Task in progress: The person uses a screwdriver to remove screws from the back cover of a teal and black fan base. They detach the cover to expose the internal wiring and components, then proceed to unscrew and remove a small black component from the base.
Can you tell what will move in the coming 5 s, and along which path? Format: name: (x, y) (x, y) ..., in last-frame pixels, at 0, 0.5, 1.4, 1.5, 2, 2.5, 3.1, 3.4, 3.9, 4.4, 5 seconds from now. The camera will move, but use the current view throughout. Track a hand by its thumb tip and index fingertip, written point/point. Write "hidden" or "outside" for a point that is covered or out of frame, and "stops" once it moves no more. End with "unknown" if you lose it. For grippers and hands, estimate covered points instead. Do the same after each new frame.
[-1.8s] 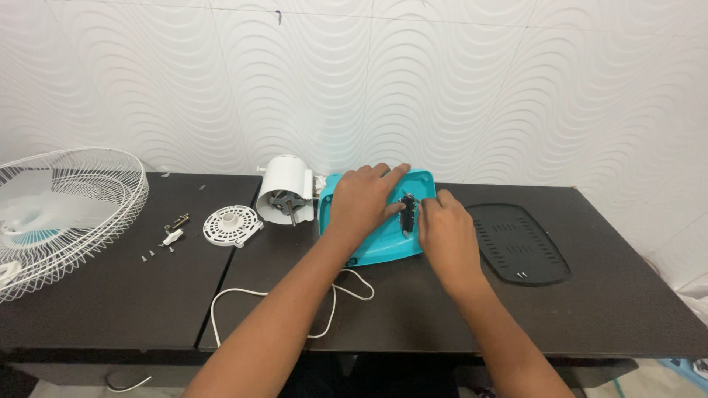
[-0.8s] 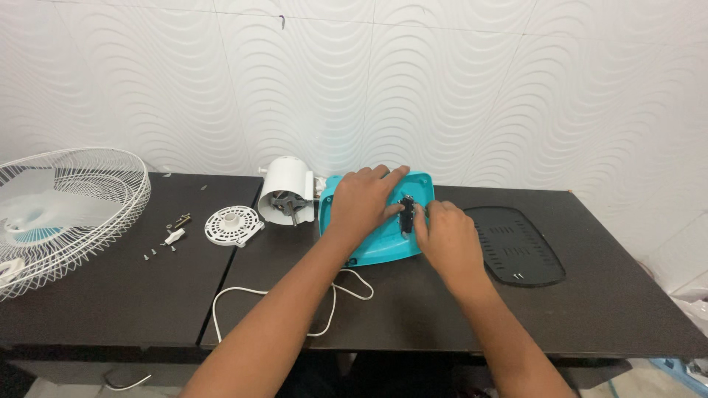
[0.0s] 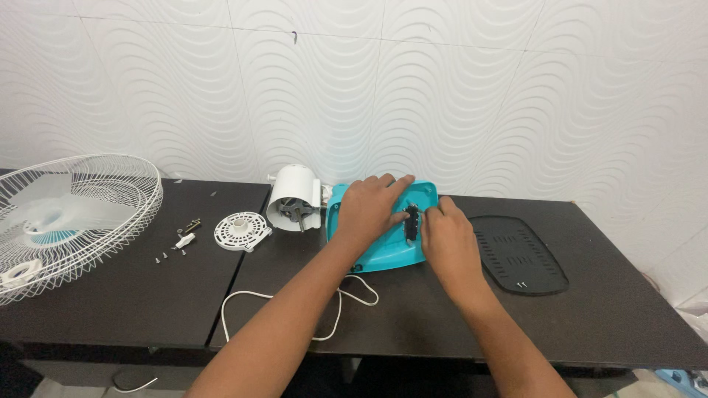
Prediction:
green-handled screwdriver: hidden (422, 215) (423, 216) (422, 214) (421, 219) (541, 266) (546, 277) (543, 278) (566, 276) (476, 253) (386, 242)
small silver screw: hidden hidden (408, 205) (408, 205) (413, 207) (458, 235) (508, 267) (532, 283) stops
left hand: (406, 218)/(411, 175) (405, 218)/(410, 175) (407, 215)/(410, 175) (407, 215)/(410, 175) (406, 216)/(413, 174) (405, 218)/(411, 175) (406, 219)/(412, 175) (406, 217)/(413, 174) (406, 215)/(413, 164) (350, 232)/(332, 198) (349, 244)/(333, 217)
right hand: (422, 216)/(431, 222) (420, 216)/(427, 212) (413, 214)/(419, 201) (415, 214)/(419, 203) (414, 215)/(421, 210) (524, 268)/(533, 272) (531, 281)/(534, 276) (534, 280)/(533, 276) (548, 273)/(548, 266) (467, 248)/(461, 244) (381, 242)/(384, 240)

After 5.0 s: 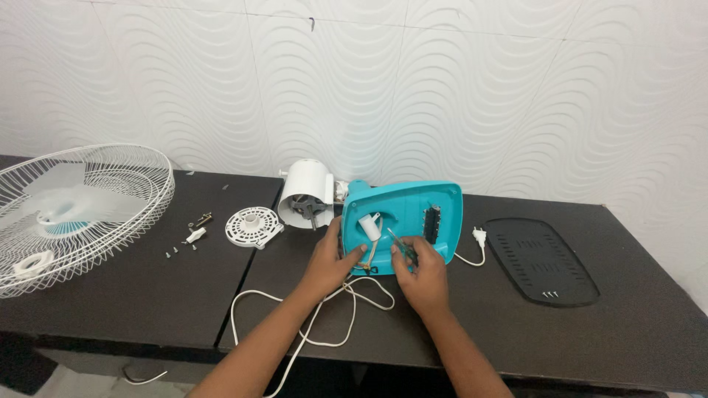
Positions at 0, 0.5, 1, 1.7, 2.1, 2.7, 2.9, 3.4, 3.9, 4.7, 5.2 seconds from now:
green-handled screwdriver: (403, 248) (455, 238) (459, 243) (444, 244) (441, 242) (466, 242) (486, 239) (460, 280) (469, 280) (460, 247) (439, 250)
black push-button switch block: (431, 224) (432, 225) (443, 225) (435, 236) (429, 234) (423, 242) stops
left hand: (364, 247)/(348, 219) (365, 250)/(351, 221) (363, 252)/(349, 221) (356, 244)/(339, 214) (357, 244)/(339, 214) (359, 240)/(337, 208) (332, 217)/(331, 200) (257, 225)/(292, 206) (242, 228)/(282, 203) (361, 234)/(334, 189) (363, 225)/(339, 190)
right hand: (397, 247)/(401, 245) (425, 233)/(452, 226) (440, 233)/(449, 229) (428, 244)/(445, 230) (441, 246)/(443, 227) (456, 235)/(453, 223) (474, 233)/(460, 225) (470, 255)/(454, 233) (485, 255)/(469, 230) (449, 242)/(449, 226) (424, 250)/(431, 226)

